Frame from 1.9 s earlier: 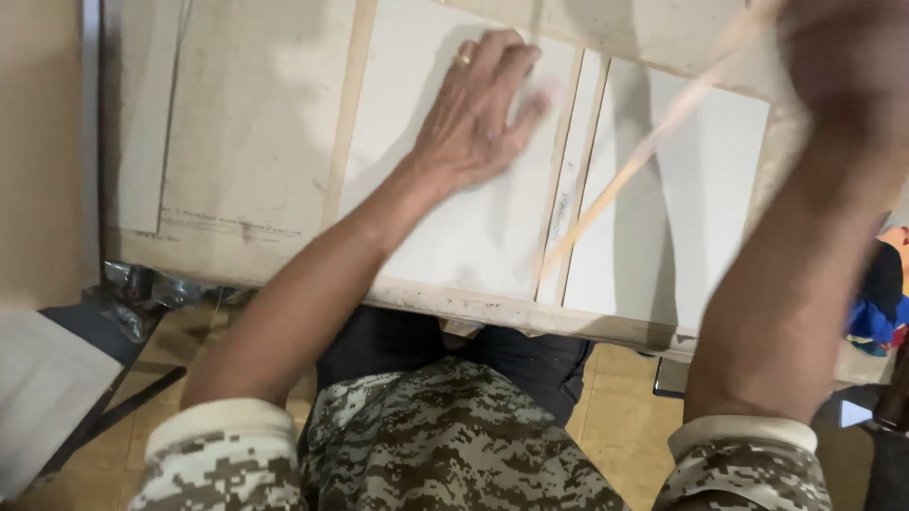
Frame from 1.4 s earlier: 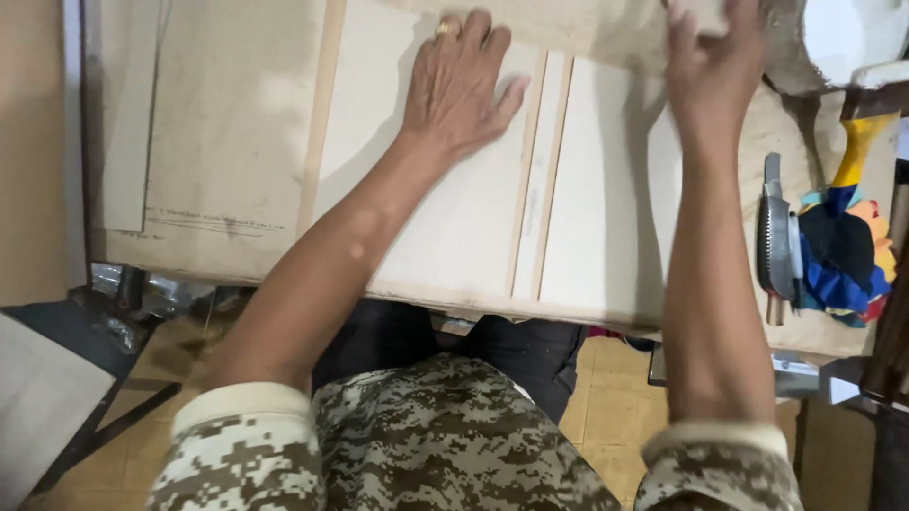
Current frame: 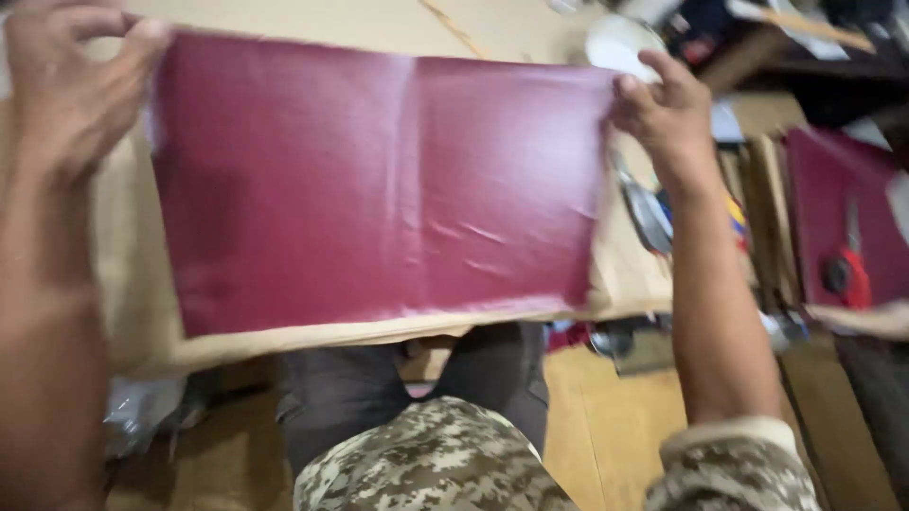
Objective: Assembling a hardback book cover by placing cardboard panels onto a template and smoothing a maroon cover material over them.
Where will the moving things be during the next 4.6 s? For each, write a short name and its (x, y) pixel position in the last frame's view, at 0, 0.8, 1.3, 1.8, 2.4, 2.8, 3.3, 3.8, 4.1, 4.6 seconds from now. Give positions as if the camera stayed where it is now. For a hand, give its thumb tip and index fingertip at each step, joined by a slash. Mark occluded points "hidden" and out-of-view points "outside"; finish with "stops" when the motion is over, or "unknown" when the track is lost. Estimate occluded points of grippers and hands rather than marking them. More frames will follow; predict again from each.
maroon book cover with cardboard panels: (398, 187) (380, 196) stops
multicolored cloth rag: (733, 227) (767, 212) (627, 279) (568, 240) (405, 116) (446, 241) (539, 185) (513, 179) (464, 266) (428, 174)
left hand: (167, 32)/(130, 43) (452, 226)/(453, 186) (627, 338)/(586, 278) (453, 321)/(444, 255) (337, 235)/(316, 185) (309, 253)/(311, 190) (320, 242)/(316, 187) (327, 242)/(316, 190) (331, 241)/(316, 189) (414, 290)/(351, 199)
right hand: (631, 80)/(643, 53) (804, 217)/(801, 194) (647, 294)/(625, 248) (535, 248)/(543, 220) (369, 96)/(390, 103) (439, 212)/(443, 208) (503, 190)/(516, 191) (484, 184)/(506, 194) (459, 267)/(476, 260) (410, 173)/(433, 173)

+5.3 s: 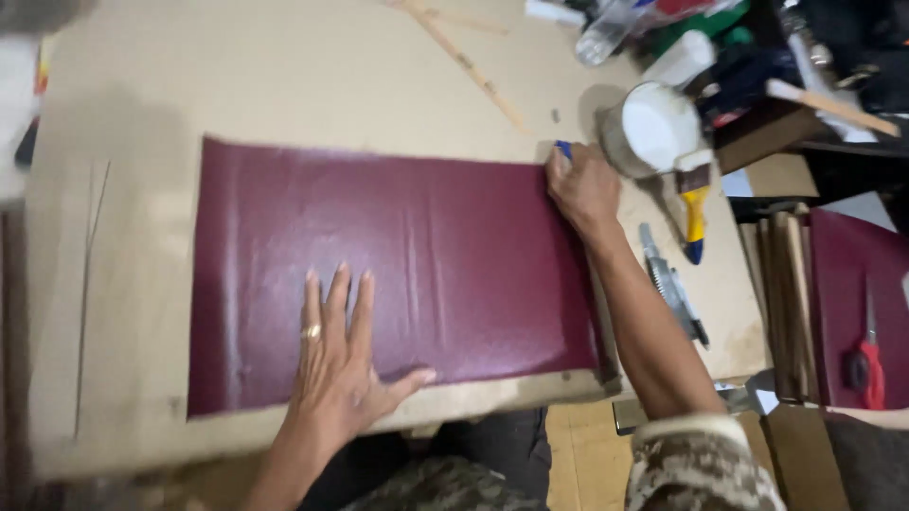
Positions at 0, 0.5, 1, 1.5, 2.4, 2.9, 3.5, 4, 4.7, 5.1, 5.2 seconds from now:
multicolored cloth rag: (562, 153) (488, 165) (331, 198) (259, 360) (236, 377) (251, 272) (227, 119) (227, 100) (585, 174) (412, 333) (403, 315)
left hand: (432, 376)/(365, 276) (258, 361)/(219, 335) (238, 389)/(195, 361) (250, 404)/(200, 367) (241, 420)/(183, 368) (227, 401)/(204, 366) (216, 404)/(156, 391) (220, 411)/(190, 344) (216, 414)/(206, 345) (267, 385)/(219, 344) (266, 386)/(216, 352)
right hand: (555, 158)/(567, 172) (471, 177)/(490, 176) (320, 227)/(340, 256) (261, 332)/(264, 330) (221, 387)/(250, 382) (229, 288)/(271, 277) (209, 138)/(241, 141) (207, 116)/(233, 121) (574, 177)/(587, 193) (395, 345)/(421, 348) (391, 321)/(414, 326)

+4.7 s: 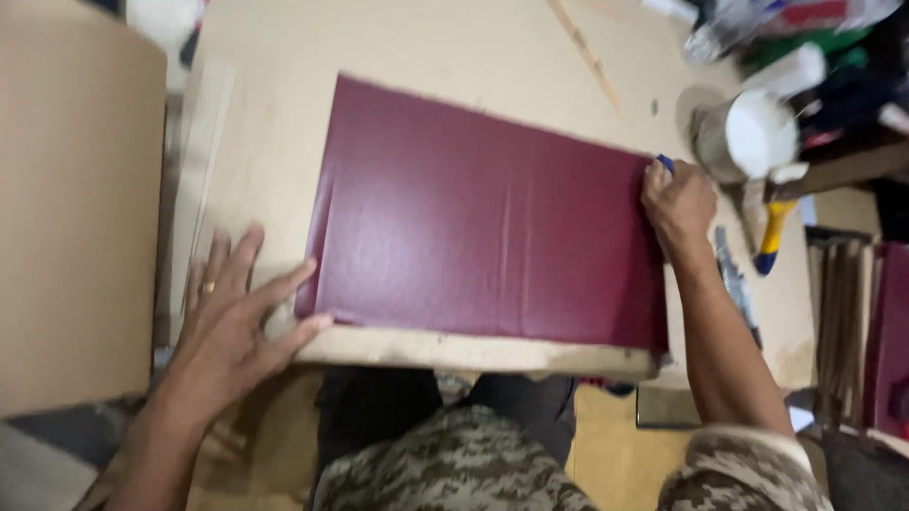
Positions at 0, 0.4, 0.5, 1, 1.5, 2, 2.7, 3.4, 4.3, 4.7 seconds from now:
multicolored cloth rag: (663, 166) (485, 289) (479, 271) (506, 59) (477, 176) (430, 209) (798, 301) (800, 322) stops
short brown wooden smoothing tool: hidden (741, 345) (741, 345) (741, 345) (741, 345) (741, 345) (741, 345) (772, 339) (598, 303) (575, 254)
left hand: (318, 328)/(313, 264) (364, 310)/(320, 266) (362, 310)/(317, 273) (356, 320)/(312, 263) (365, 317)/(322, 255) (343, 287)/(315, 259) (310, 274)/(289, 248) (521, 306)/(507, 256) (538, 186)/(529, 144) (537, 184)/(529, 141)
right hand: (656, 166)/(664, 184) (475, 295)/(496, 303) (472, 273)/(492, 281) (496, 57)/(509, 84) (474, 170)/(490, 184) (441, 211)/(453, 210) (824, 307)/(852, 290) (772, 367)/(779, 335) (617, 331)/(612, 303) (587, 266)/(580, 258)

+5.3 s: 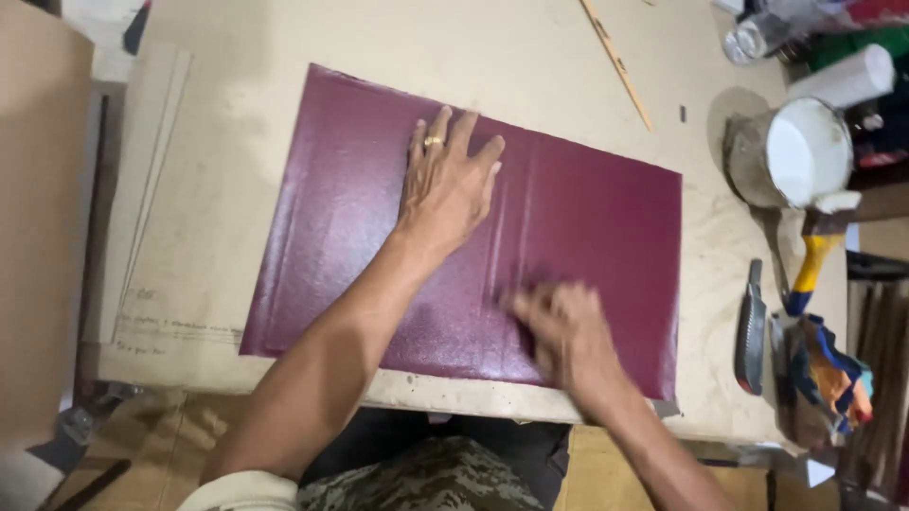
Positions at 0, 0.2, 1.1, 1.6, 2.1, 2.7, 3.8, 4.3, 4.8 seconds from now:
short brown wooden smoothing tool: (514, 301) (524, 181) (522, 345) (586, 289) (535, 333) (632, 334) (574, 229) (590, 156) (594, 225)
left hand: (490, 166)/(498, 141) (470, 164)/(481, 138) (495, 171)/(480, 137) (517, 186)/(493, 132) (517, 196)/(500, 143) (512, 198)/(501, 142) (523, 203)/(518, 153) (522, 196)/(522, 153) (504, 185)/(510, 148)
right hand: (539, 315)/(513, 293) (544, 194)/(523, 192) (523, 350)/(534, 372) (615, 309)/(583, 281) (547, 336)/(548, 360) (682, 340)/(677, 319) (591, 267)/(569, 249) (601, 178)/(584, 176) (614, 248)/(585, 238)

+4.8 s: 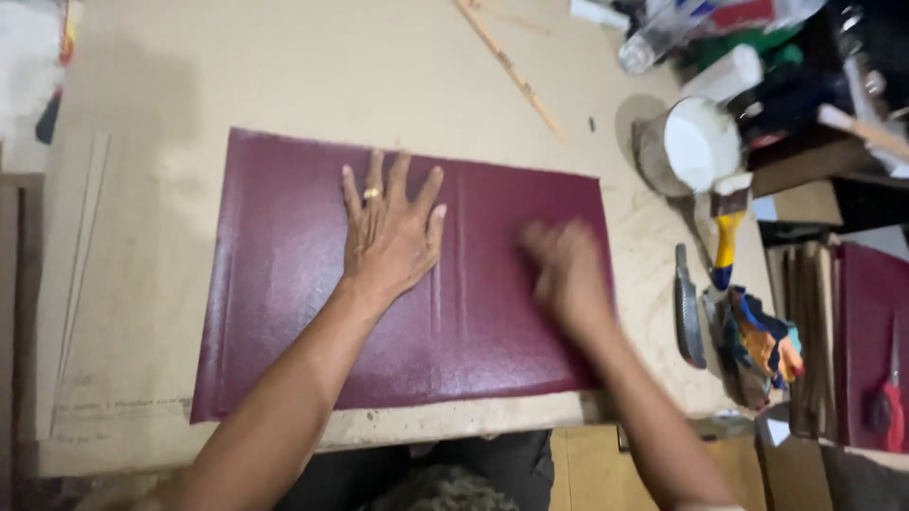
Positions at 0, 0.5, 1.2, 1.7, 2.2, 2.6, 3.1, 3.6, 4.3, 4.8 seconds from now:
short brown wooden smoothing tool: (531, 234) (464, 245) (422, 321) (408, 308) (346, 249) (289, 343) (253, 282) (261, 121) (291, 267) (253, 134)
left hand: (438, 210)/(439, 175) (410, 197)/(413, 164) (219, 413)/(212, 382) (217, 422)/(227, 399) (227, 418)/(226, 387) (239, 413)/(211, 385) (244, 418)/(180, 366) (241, 414)/(168, 352) (250, 410)/(188, 346) (228, 414)/(162, 350)
right hand: (552, 253)/(525, 247) (487, 274)/(473, 244) (452, 334)/(416, 315) (444, 320)/(404, 308) (372, 252)/(348, 257) (310, 327)/(289, 332) (302, 314)/(260, 301) (296, 136)/(279, 139) (327, 279)/(280, 265) (286, 159)/(263, 151)

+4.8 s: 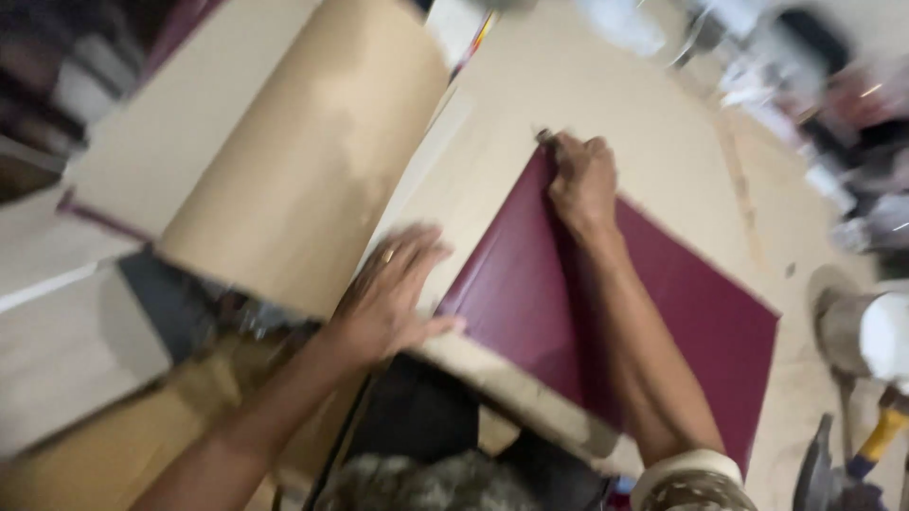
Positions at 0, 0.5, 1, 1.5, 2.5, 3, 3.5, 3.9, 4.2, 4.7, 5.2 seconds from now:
maroon book cover with cardboard panels: (611, 319) (611, 319) (611, 319) (611, 319) (611, 319) (611, 319) (611, 319) (611, 319) (549, 353) (517, 352) (515, 341)
short brown wooden smoothing tool: (551, 141) (534, 335) (600, 166) (643, 211) (516, 384) (660, 262) (625, 469) (787, 481) (784, 485) (783, 467) (753, 466)
left hand: (455, 325)/(451, 253) (453, 371)/(466, 270) (469, 335)/(469, 281) (472, 335)/(468, 278) (470, 336)/(469, 278) (470, 346)/(459, 282) (489, 311)/(458, 261) (458, 281)/(441, 265) (359, 349)/(342, 349) (356, 329)/(323, 333) (351, 326)/(337, 326)
right hand: (561, 168)/(547, 155) (533, 361)/(515, 346) (614, 183)/(602, 168) (644, 244)/(628, 215) (524, 392)/(518, 387) (663, 297)/(659, 271) (644, 485)/(624, 460) (795, 505)/(800, 478) (784, 499)/(786, 481) (741, 445)/(742, 427) (712, 453)/(733, 476)

